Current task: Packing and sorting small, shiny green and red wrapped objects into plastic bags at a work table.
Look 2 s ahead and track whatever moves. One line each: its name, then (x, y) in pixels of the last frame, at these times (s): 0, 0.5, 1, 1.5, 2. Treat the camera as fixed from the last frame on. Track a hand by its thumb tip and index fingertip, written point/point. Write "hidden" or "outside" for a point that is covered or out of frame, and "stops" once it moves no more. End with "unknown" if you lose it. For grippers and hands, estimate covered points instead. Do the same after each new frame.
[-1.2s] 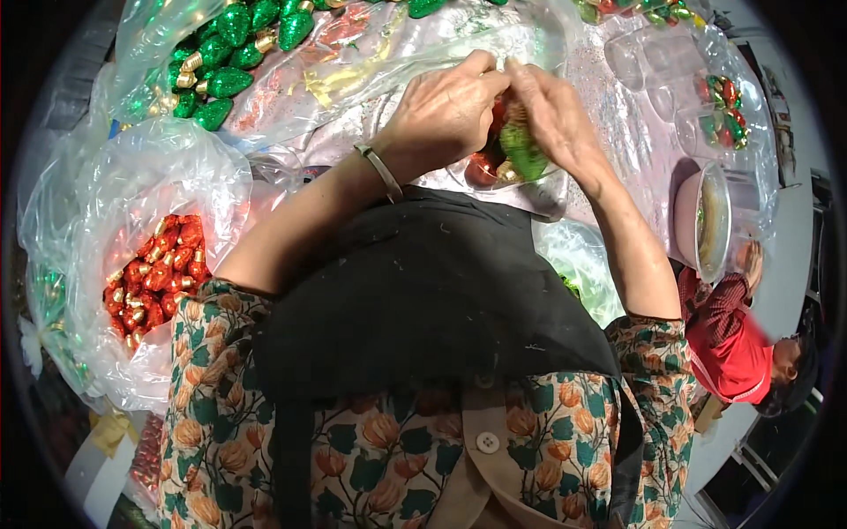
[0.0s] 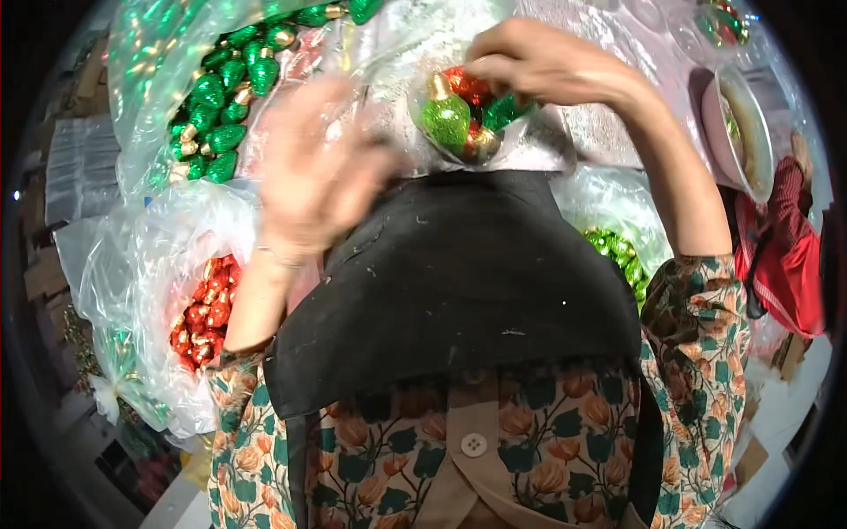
lime green glitter bulb ornament: (446, 118) (440, 103) (373, 105) stops
dark green glitter bulb ornament: (504, 111) (485, 118) stops
red glitter bulb ornament: (467, 86) (425, 72) (390, 64) stops
left hand: (375, 144)/(373, 107) (437, 152)/(456, 137) (381, 147)/(406, 129) (301, 107)/(308, 81) (248, 290)/(251, 286)
right hand: (477, 74)/(487, 80) (430, 73)/(445, 68) (503, 95)/(504, 78) (578, 245)/(588, 252) (646, 143)/(645, 154)

